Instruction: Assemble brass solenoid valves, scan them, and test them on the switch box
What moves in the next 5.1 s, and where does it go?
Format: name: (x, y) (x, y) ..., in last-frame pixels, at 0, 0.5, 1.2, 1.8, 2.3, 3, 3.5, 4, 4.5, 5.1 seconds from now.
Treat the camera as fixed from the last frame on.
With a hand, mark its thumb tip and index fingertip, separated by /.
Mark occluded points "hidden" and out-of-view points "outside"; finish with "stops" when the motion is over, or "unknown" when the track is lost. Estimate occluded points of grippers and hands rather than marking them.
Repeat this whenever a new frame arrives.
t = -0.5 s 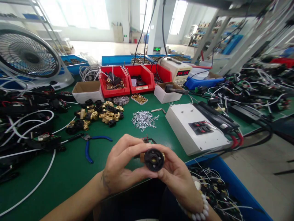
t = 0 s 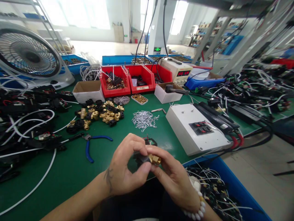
black actuator housing with circuit board and white cable: (148, 145) (149, 145) (141, 134) (140, 136) (144, 140) (153, 137) (149, 139) (146, 141) stops
brass valve body with black collar: (151, 160) (160, 162) (159, 157) (148, 159) (148, 158) (158, 157) (154, 153) (151, 149) (153, 152) (154, 152)
left hand: (149, 158)/(147, 155) (144, 153)/(147, 137) (138, 138)/(143, 129) (136, 138)/(137, 120) (142, 144)/(143, 122) (158, 163)/(150, 131) (155, 159)/(147, 136) (153, 152)/(147, 138) (154, 155)/(149, 140) (155, 157)/(150, 139)
right hand: (151, 166)/(147, 151) (164, 167)/(156, 150) (166, 161)/(158, 147) (150, 162)/(148, 150) (147, 159)/(148, 146) (176, 137)/(164, 128) unknown

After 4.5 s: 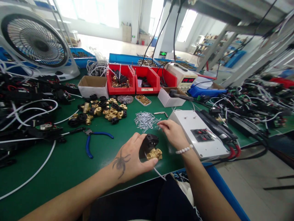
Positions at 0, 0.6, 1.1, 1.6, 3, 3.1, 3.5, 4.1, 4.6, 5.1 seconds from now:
black actuator housing with circuit board and white cable: (149, 142) (149, 143) (152, 143) (153, 144) (152, 146) (152, 146) (152, 147) (152, 147) (153, 148) (151, 145)
brass valve body with black collar: (154, 153) (155, 154) (156, 157) (156, 159) (157, 161) (157, 161) (157, 162) (157, 162) (158, 163) (156, 158)
silver wire retaining clip: (158, 125) (160, 124) (161, 128) (157, 127) (155, 151) (154, 151) (155, 151) (155, 151) (156, 151) (154, 147)
left hand: (155, 157)/(151, 141) (155, 159)/(152, 140) (156, 162)/(154, 142) (156, 165)/(155, 144) (158, 167)/(156, 145) stops
right hand: (160, 125)/(157, 126) (161, 122)/(158, 123) (161, 126)/(160, 124) (162, 129)/(157, 128) (160, 147)/(158, 149) (160, 147)/(158, 149) (161, 147)/(159, 150) (163, 147)/(160, 151) (161, 147)/(160, 152) (80, 151)/(100, 124)

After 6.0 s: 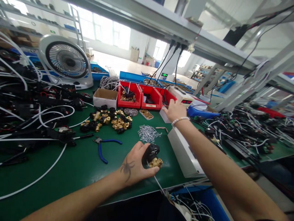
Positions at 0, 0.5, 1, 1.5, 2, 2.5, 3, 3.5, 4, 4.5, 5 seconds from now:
black actuator housing with circuit board and white cable: (151, 152) (151, 152) (152, 153) (152, 156) (153, 154) (153, 154) (153, 154) (153, 153) (151, 154) (152, 160) (154, 155)
brass valve body with black collar: (156, 163) (155, 163) (155, 165) (156, 168) (156, 167) (155, 167) (155, 167) (156, 167) (156, 166) (156, 169) (158, 169)
dark gray mallet: (190, 104) (200, 97) (180, 148) (175, 153) (216, 141) (179, 151) (183, 150) (195, 146) (173, 154) (153, 144) (195, 138)
silver wire retaining clip: (155, 152) (154, 153) (155, 155) (155, 158) (155, 156) (155, 156) (155, 156) (155, 156) (155, 157) (156, 158) (157, 159)
left hand: (156, 168)/(153, 149) (157, 168)/(153, 150) (156, 171)/(154, 151) (156, 174)/(156, 152) (156, 173)/(155, 152) (156, 173)/(154, 152) (156, 173)/(154, 152) (156, 174)/(155, 152) (156, 172)/(154, 151) (157, 173)/(152, 160) (158, 175)/(154, 151)
right hand: (161, 108)/(168, 103) (201, 113)/(196, 117) (196, 171)/(197, 182) (195, 177)/(202, 191) (216, 171)/(208, 182) (197, 176)/(201, 189) (193, 176)/(198, 189) (196, 174)/(196, 184) (184, 180)/(187, 187) (158, 173)/(155, 157) (184, 163)/(179, 158)

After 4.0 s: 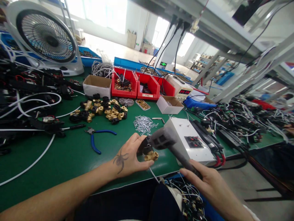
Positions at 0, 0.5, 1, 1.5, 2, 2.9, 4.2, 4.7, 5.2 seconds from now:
dark gray mallet: (169, 144) (149, 133) (191, 127) (170, 153) (214, 137) (164, 149) (161, 149) (190, 142) (161, 150)
left hand: (151, 161)/(150, 141) (152, 162)/(147, 150) (152, 163)/(150, 140) (153, 163)/(152, 140) stops
right hand: (178, 168)/(181, 174) (153, 162)/(150, 146) (180, 152)/(175, 147) (188, 171)/(192, 191) (204, 158)/(189, 163) (181, 166)/(188, 181) (179, 164)/(186, 179) (192, 159)/(195, 176) (177, 164)/(186, 178)

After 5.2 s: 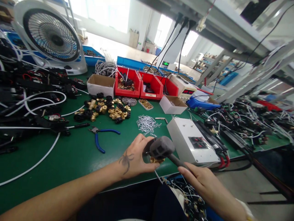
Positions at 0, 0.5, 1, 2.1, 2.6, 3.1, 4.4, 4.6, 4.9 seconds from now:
black actuator housing with circuit board and white cable: (149, 147) (154, 146) (150, 147) (150, 149) (152, 145) (157, 147) (150, 139) (152, 142) (153, 147)
brass valve body with black collar: (156, 160) (157, 159) (156, 159) (158, 159) (156, 159) (160, 165) (152, 157) (153, 160) (156, 164)
dark gray mallet: (166, 152) (186, 145) (171, 151) (171, 145) (180, 104) stops
silver wire retaining clip: (156, 150) (156, 150) hidden hidden (155, 151) (156, 156) (149, 148) (151, 151) hidden
left hand: (157, 164)/(157, 141) (157, 165)/(157, 142) (157, 166)/(157, 142) (157, 165)/(157, 143) (155, 162)/(154, 141) (161, 169)/(155, 149) (149, 137)/(152, 140) (151, 138)/(154, 144) (159, 155)/(152, 140)
right hand: (182, 166)/(191, 181) (194, 162)/(199, 179) (187, 165)/(192, 182) (183, 159)/(191, 173) (182, 102)/(182, 104) (165, 157)/(161, 136) (183, 123)/(183, 120) (181, 125)/(180, 123) (180, 122)/(181, 123)

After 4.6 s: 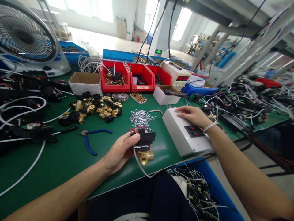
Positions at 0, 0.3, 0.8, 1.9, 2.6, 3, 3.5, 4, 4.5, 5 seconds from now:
black actuator housing with circuit board and white cable: (143, 137) (143, 142) (146, 150) (144, 138) stops
left hand: (140, 134)/(146, 138) (150, 150)/(142, 135) (152, 164)/(146, 140) (139, 135)/(146, 137) stops
right hand: (175, 114)/(174, 112) (174, 111)/(176, 112) (176, 108)/(176, 112) (176, 108)/(176, 113) (176, 107)/(177, 114) (176, 107)/(178, 114) (177, 106)/(178, 114) (180, 105)/(178, 113) (178, 105)/(178, 113) (177, 106)/(178, 113)

